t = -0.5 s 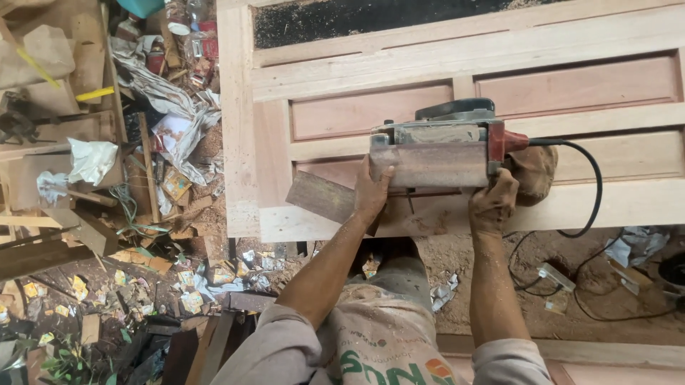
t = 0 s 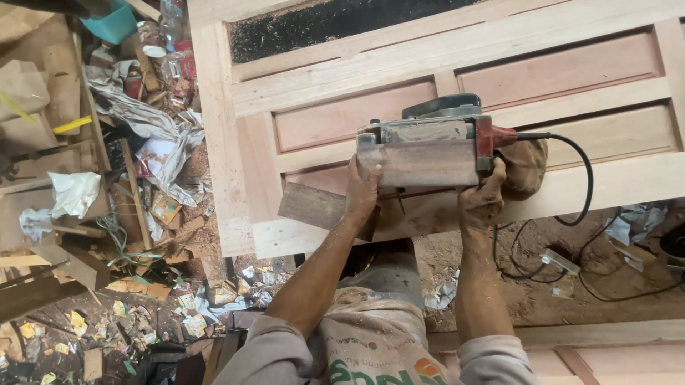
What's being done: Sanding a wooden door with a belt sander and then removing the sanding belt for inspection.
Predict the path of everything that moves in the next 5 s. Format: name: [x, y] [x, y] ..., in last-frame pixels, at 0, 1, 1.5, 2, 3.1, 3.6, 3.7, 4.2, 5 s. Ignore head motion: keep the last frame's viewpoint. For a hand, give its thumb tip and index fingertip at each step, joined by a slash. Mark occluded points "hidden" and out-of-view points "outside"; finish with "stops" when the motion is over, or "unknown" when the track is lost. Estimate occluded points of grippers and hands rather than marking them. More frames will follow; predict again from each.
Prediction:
worn pale sanding belt: [418, 165] [425, 176] [421, 184] [434, 216] [303, 244] [203, 193] [172, 173] [150, 143] [150, 143]
dark brown sanding belt: [320, 209] [320, 209] [320, 209] [320, 209] [320, 209] [320, 209] [320, 209] [317, 211] [315, 228]
left hand: [380, 164]/[355, 155] [383, 186]/[356, 172] [381, 193]/[355, 176] [389, 220]/[363, 210] [259, 272]/[263, 269] [181, 244]/[141, 251] [179, 215]/[138, 233] [279, 184]/[272, 181] [257, 211]/[266, 195]
right hand: [490, 173]/[502, 153] [497, 193]/[480, 190] [476, 211]/[478, 181] [487, 230]/[483, 217] [307, 276]/[311, 232] [347, 254]/[354, 237] [353, 252]/[360, 236] [354, 238]/[391, 220] [345, 259]/[365, 248]

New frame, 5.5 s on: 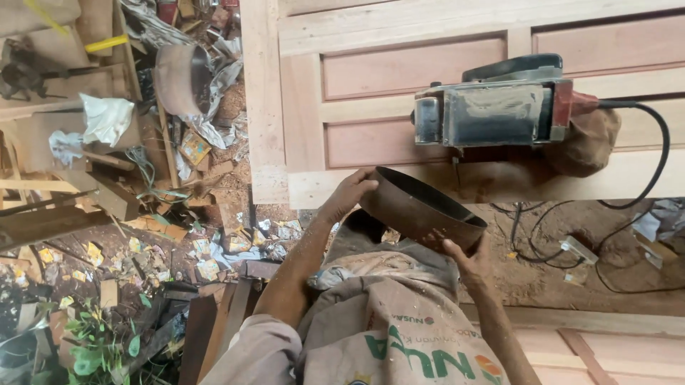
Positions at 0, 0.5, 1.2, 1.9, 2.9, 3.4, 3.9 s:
dark brown sanding belt: [423, 211] [452, 198] [463, 187] [476, 166] [481, 156] [483, 160] [485, 164]
left hand: [379, 183]/[381, 169] [404, 166]/[403, 146] [404, 163]/[403, 144] [423, 143]/[406, 132] [437, 182]/[418, 120] [444, 185]/[422, 128] [442, 187]/[423, 132]
right hand: [442, 241]/[467, 228] [466, 230]/[495, 217] [483, 211]/[519, 199] [511, 183]/[540, 176] [543, 165]/[540, 164] [554, 166]/[546, 164] [553, 169]/[544, 165]

